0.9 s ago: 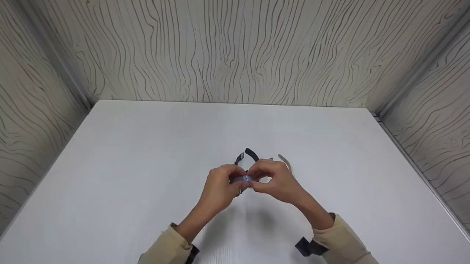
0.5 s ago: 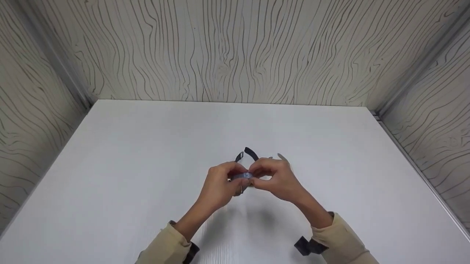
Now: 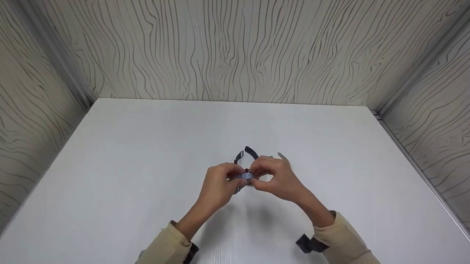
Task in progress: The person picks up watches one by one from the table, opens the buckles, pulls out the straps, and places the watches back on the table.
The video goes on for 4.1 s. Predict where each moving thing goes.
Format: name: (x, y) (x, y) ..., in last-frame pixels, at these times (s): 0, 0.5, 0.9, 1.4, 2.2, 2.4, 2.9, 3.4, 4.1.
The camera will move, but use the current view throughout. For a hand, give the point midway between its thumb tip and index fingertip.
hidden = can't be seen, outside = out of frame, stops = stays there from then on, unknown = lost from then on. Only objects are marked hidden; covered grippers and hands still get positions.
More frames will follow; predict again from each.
right hand: (255, 184) (254, 182) (253, 182) (252, 178) (255, 175) (257, 174) stops

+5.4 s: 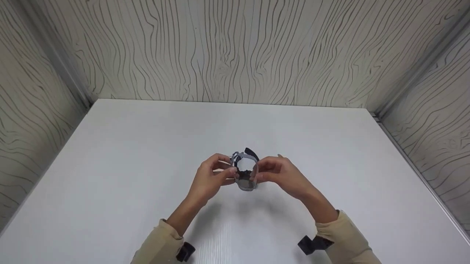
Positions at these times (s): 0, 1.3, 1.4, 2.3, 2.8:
blue-gray wristwatch: (246, 181) (216, 176) (212, 177) (204, 183) (204, 180)
left hand: (240, 172) (208, 168) (205, 168) (197, 175) (196, 176)
right hand: (259, 180) (232, 173) (229, 173) (221, 183) (222, 183)

